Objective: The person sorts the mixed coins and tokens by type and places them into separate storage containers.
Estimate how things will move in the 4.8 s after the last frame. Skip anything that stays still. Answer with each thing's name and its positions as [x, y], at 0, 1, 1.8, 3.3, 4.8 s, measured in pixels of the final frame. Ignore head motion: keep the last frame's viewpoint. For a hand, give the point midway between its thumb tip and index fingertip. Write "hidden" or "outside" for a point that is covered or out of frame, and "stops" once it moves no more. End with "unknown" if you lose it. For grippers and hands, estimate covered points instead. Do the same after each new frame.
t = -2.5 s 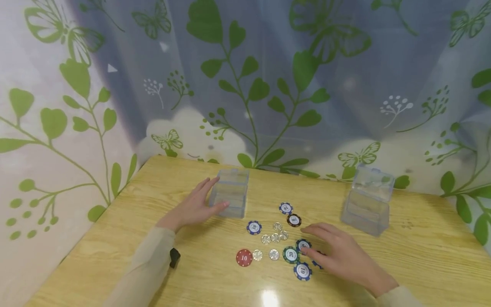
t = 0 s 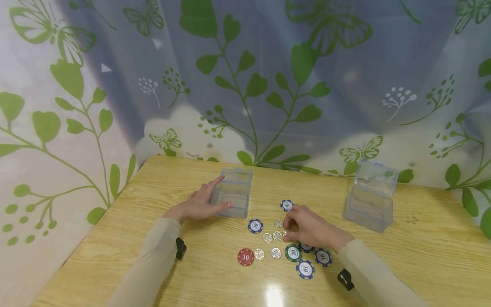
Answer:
silver coin: [277, 236] [277, 236] [277, 236] [269, 228] [269, 226]
right hand: [282, 231] [286, 230] [286, 231] [270, 225] [268, 224]

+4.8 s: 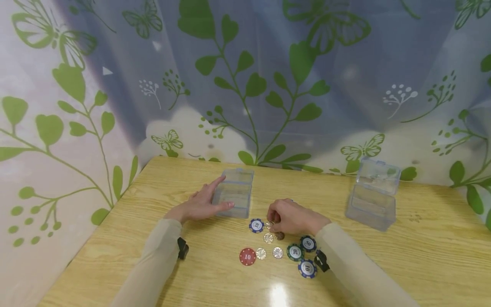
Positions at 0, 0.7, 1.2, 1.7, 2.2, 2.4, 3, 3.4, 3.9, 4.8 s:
silver coin: [270, 225] [270, 221] [270, 220] [270, 221] [271, 221] [271, 221] [268, 215] [266, 214] [269, 215] [272, 225]
right hand: [269, 223] [274, 226] [268, 221] [268, 222] [271, 221] [272, 221] [268, 213] [266, 213] [267, 215] [271, 224]

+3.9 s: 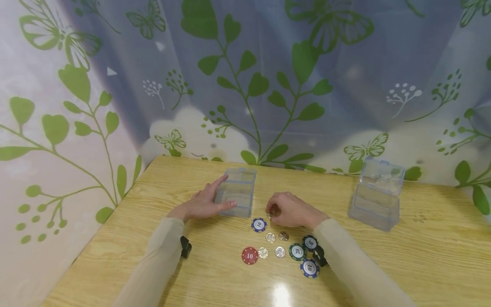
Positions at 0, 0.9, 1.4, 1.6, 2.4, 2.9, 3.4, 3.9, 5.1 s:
silver coin: [272, 215] [274, 224] [275, 224] [275, 224] [279, 222] [278, 221] [281, 218] [280, 217] [270, 201]
right hand: [269, 214] [273, 223] [275, 225] [275, 224] [275, 221] [275, 220] [278, 216] [278, 215] [270, 199]

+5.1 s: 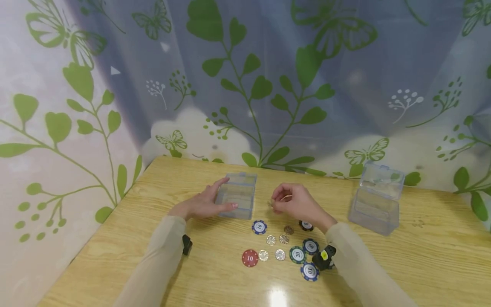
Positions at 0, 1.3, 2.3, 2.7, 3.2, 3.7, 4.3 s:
silver coin: [271, 203] [242, 192] [239, 200] [236, 208] stops
right hand: [271, 201] [244, 190] [241, 196] [244, 192] [262, 211] [280, 232] [281, 235]

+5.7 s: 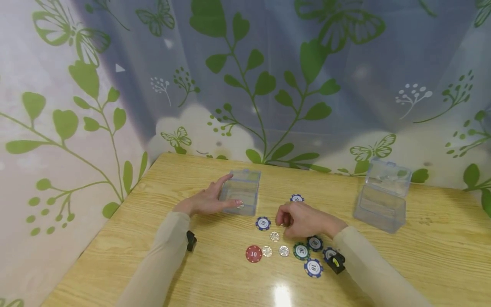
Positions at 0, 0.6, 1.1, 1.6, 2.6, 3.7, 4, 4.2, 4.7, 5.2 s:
silver coin: [285, 224] [285, 223] [285, 223] [285, 223] [283, 219] [278, 198] [272, 194] [268, 192] [256, 190] [247, 192]
right hand: [283, 227] [283, 221] [283, 221] [282, 219] [282, 217] [277, 196] [271, 192] [268, 189] [255, 188] [248, 190]

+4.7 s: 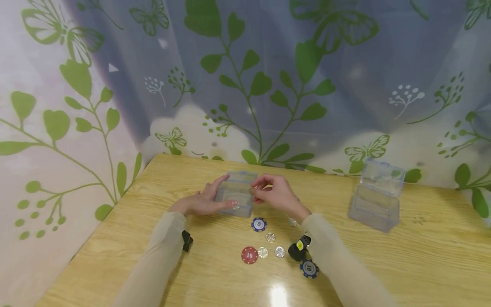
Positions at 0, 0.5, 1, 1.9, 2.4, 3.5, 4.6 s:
silver coin: [252, 191] [242, 193] [240, 199] [239, 210] stops
right hand: [251, 188] [244, 191] [241, 195] [249, 194] [264, 205] [289, 218] [290, 218]

